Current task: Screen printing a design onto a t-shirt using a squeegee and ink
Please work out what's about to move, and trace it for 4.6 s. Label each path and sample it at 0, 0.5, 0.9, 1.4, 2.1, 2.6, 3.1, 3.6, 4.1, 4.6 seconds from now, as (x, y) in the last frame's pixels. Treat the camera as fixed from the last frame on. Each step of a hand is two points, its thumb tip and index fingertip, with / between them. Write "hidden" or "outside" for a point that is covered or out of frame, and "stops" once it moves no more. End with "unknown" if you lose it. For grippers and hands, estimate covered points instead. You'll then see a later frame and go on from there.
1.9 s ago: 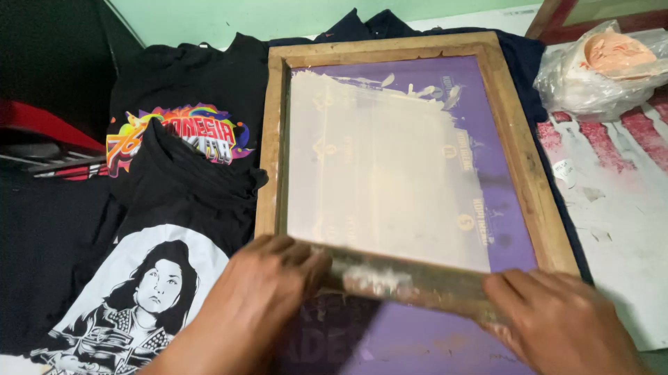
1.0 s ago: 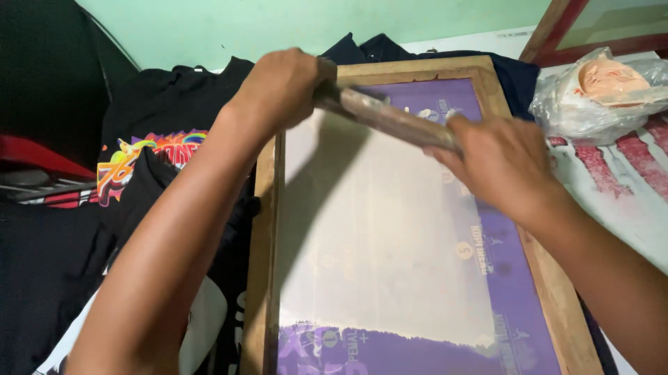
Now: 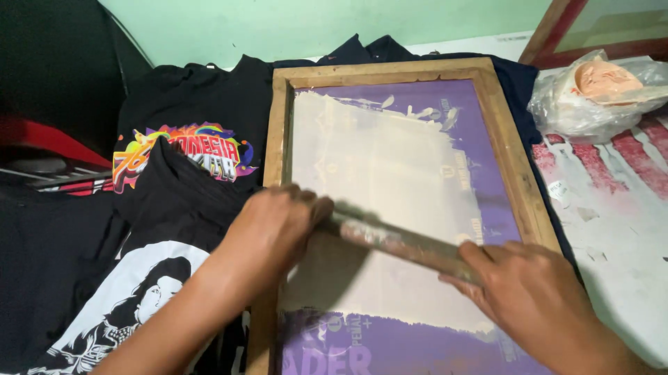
wooden squeegee with yellow blade: (397, 243) (405, 327) (399, 204) (380, 114) (388, 262) (403, 326) (453, 198) (448, 199) (456, 215) (474, 232)
left hand: (308, 224)/(314, 223) (297, 326)/(310, 313) (315, 182)/(317, 184) (315, 101)/(327, 90) (301, 259)/(315, 246) (294, 337)/(326, 308) (380, 271)/(402, 229) (443, 325)/(489, 292) (429, 312)/(484, 286) (437, 319)/(468, 264)
right hand: (454, 287)/(463, 250) outside/(499, 343) (463, 242)/(481, 222) (429, 142)/(443, 127) (467, 306)/(471, 283) (478, 363)/(494, 341) (497, 214)/(468, 200) (490, 217)/(467, 202) (504, 233)/(486, 211) (516, 248)/(505, 226)

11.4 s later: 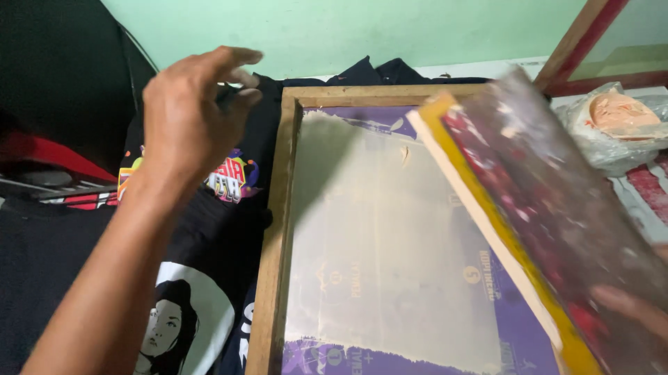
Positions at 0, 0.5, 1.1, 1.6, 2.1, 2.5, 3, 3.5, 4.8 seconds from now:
wooden squeegee with yellow blade: (543, 240) (414, 125) (399, 119) (396, 123) (393, 139) (397, 174) (400, 229) (399, 299) (408, 167)
left hand: (256, 98)/(258, 60) (332, 126)/(362, 49) (322, 93)/(335, 77) (334, 106)/(333, 99) (319, 114)/(333, 116) (327, 154)/(327, 152) (322, 214)/(322, 211) (309, 306)/(320, 289) (335, 146)/(325, 143)
right hand: (585, 278)/(607, 257) (463, 173)/(482, 148) (442, 151)/(458, 128) (447, 152)/(454, 131) (446, 169)/(453, 152) (450, 204)/(466, 191) (466, 263)/(468, 237) (493, 349)/(478, 308) (466, 193)/(470, 190)

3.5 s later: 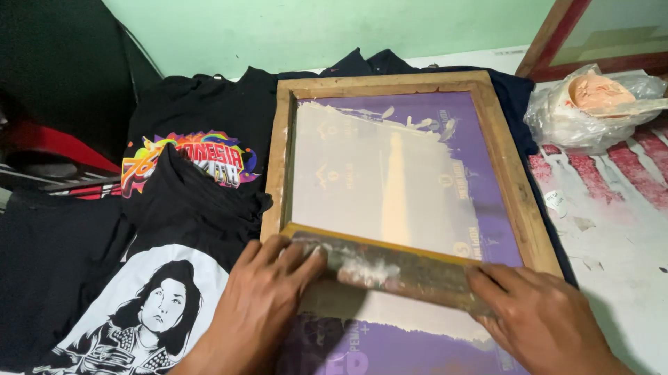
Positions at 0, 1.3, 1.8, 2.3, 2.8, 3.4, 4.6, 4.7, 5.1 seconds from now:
wooden squeegee with yellow blade: (395, 271) (400, 146) (388, 119) (390, 156) (393, 231) (400, 271) (417, 299) (420, 242) (391, 115)
left hand: (309, 276)/(319, 260) (331, 127)/(321, 124) (328, 108)/(319, 101) (329, 151)/(314, 140) (310, 230)/(314, 220) (309, 278)/(317, 257) (317, 277)/(324, 260) (325, 215)/(326, 208) (327, 96)/(329, 91)
right hand: (486, 317)/(471, 278) (456, 169)/(461, 167) (434, 141)/(451, 130) (439, 181)/(462, 178) (468, 272)/(464, 241) (488, 310)/(472, 274) (498, 349)/(497, 328) (489, 288)/(487, 268) (443, 151)/(454, 137)

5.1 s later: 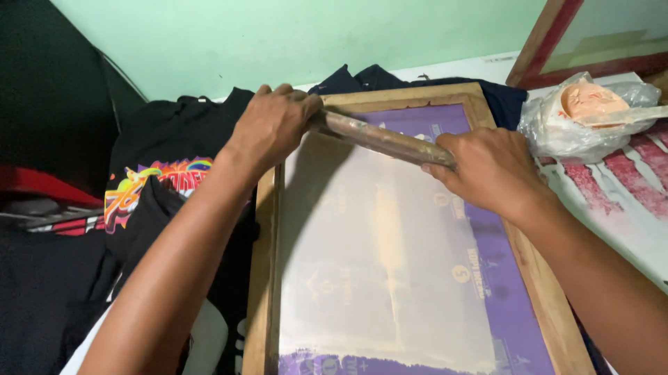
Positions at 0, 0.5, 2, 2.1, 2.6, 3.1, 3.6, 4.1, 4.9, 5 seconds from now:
wooden squeegee with yellow blade: (378, 139) (376, 174) (407, 342) (407, 289) (378, 142) (375, 171) (383, 263) (395, 349) (391, 191) (386, 170)
left hand: (312, 121)/(314, 117) (321, 163)/(308, 159) (299, 334)/(313, 305) (309, 276)/(310, 260) (316, 124)/(310, 122) (316, 161)/(304, 157) (299, 258)/(305, 246) (287, 356)/(305, 324) (315, 172)/(308, 167) (315, 150)/(309, 146)
right hand: (433, 173)/(444, 158) (432, 207)/(451, 201) outside/(502, 366) (494, 330)/(490, 310) (432, 169)/(449, 154) (432, 203)/(452, 196) (463, 307)/(466, 289) outside/(481, 358) (455, 224)/(470, 222) (447, 201)/(463, 200)

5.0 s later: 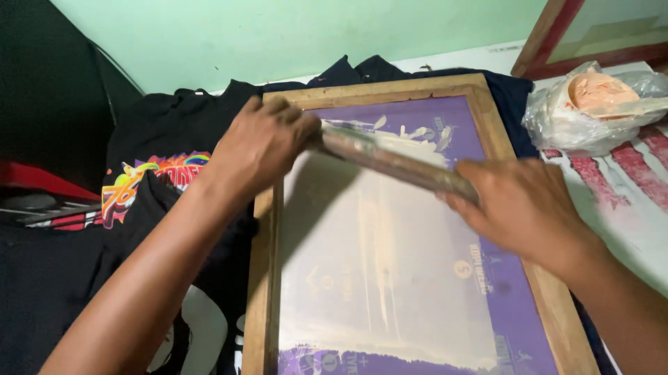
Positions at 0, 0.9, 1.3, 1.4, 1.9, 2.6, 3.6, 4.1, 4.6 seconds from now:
wooden squeegee with yellow blade: (386, 161) (376, 209) (384, 289) (385, 306) (397, 367) (391, 146) (374, 207) (388, 287) (397, 302)
left hand: (314, 141)/(308, 137) (314, 203)/(300, 195) (289, 291)/(300, 273) (290, 315)/(303, 285) (290, 369)/(303, 337) (321, 120)/(319, 118) (307, 202)/(299, 197) (296, 300)/(307, 272) (296, 327)/(307, 298)
right hand: (448, 194)/(465, 193) (444, 242)/(452, 231) (477, 344)/(471, 317) (486, 363)/(474, 331) outside/(492, 373) (449, 185)/(471, 179) (445, 240)/(453, 229) (481, 332)/(472, 301) (491, 346)/(473, 308)

